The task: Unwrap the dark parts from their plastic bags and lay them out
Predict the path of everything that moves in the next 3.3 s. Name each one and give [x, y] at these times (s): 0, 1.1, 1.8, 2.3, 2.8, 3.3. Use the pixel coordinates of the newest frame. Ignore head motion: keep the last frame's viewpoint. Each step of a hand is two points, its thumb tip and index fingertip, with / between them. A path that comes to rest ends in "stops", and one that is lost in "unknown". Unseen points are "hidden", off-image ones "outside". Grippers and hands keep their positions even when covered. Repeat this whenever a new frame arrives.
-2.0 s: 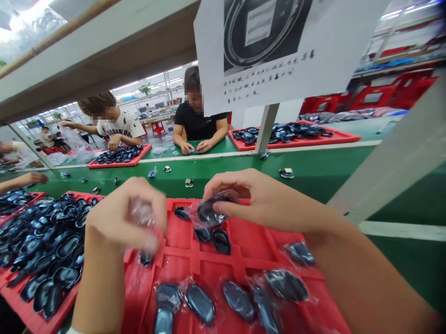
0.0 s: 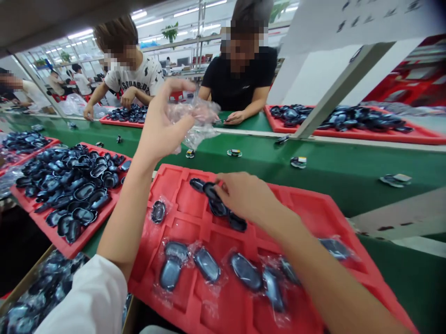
bunch of clear plastic bags: [195, 121] [221, 160] [243, 174] [231, 159] [208, 152] [199, 142]
dark oval shell: [211, 191] [231, 192] stops
dark oval shell: [158, 212] [247, 147] [264, 167] [310, 125] [256, 203] [256, 203]
dark oval shell: [207, 264] [207, 264] [207, 264] [207, 264] [204, 258] [263, 167]
left hand: [201, 107]/[198, 106] [260, 152]/[241, 161] [282, 162]/[257, 176] [258, 147]/[232, 166] [215, 134]/[218, 145] [226, 107]/[207, 137]
right hand: [224, 181]/[225, 186] [261, 144]/[291, 165] [298, 134]/[287, 168] [313, 125]/[296, 137] [199, 268]/[219, 254] [260, 157]/[257, 150]

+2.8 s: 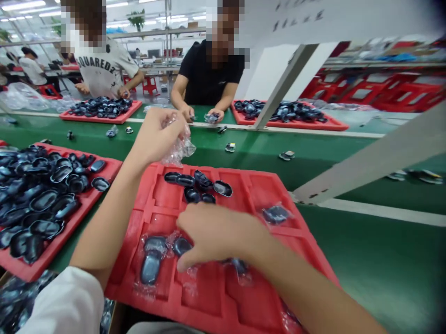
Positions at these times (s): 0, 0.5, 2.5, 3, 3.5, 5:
bunch of clear plastic bags: [177, 145] [165, 135] [180, 149] [175, 149] [195, 149] [194, 165]
dark oval shell: [183, 247] [224, 155] [212, 201] stops
dark oval shell: [219, 248] [219, 248] hidden [245, 143] [224, 118] [229, 126]
left hand: [182, 126]/[186, 137] [186, 99]/[174, 130] [200, 112]/[184, 136] [215, 127]/[204, 130] [211, 115]/[205, 129] [228, 135]/[207, 151]
right hand: [177, 258]/[194, 240] [218, 145]/[216, 139] [203, 256]/[211, 241] [259, 102]/[245, 116] [216, 142]/[222, 121] [236, 121]/[225, 133]

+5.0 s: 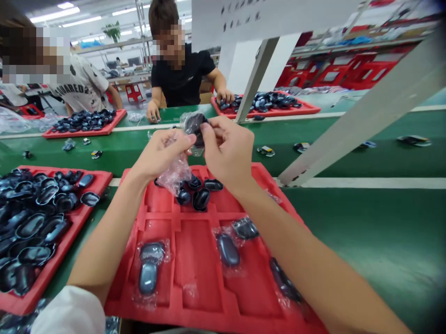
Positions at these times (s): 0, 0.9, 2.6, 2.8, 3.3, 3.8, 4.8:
bunch of clear plastic bags: [174, 169] [177, 166] [182, 178] [185, 178] [185, 175] [181, 177] [169, 171]
dark oval shell: [197, 128] [230, 204] stops
dark oval shell: [227, 249] [227, 249] [227, 249] [227, 249] [227, 249] [227, 249] [208, 146]
dark oval shell: [260, 204] [260, 204] [262, 193] [247, 162] [215, 152] [218, 124] [232, 182]
left hand: [199, 136]/[184, 154] [192, 139]/[189, 149] [193, 153]/[195, 163] [218, 160]/[207, 160] [201, 148]/[195, 158] [203, 145]/[187, 164] [202, 148]/[194, 148]
right hand: [205, 122]/[199, 134] [235, 210]/[236, 209] [264, 197]/[256, 195] [250, 146]/[239, 151] [214, 125]/[239, 145] [239, 107]/[228, 118] [202, 138]/[208, 131]

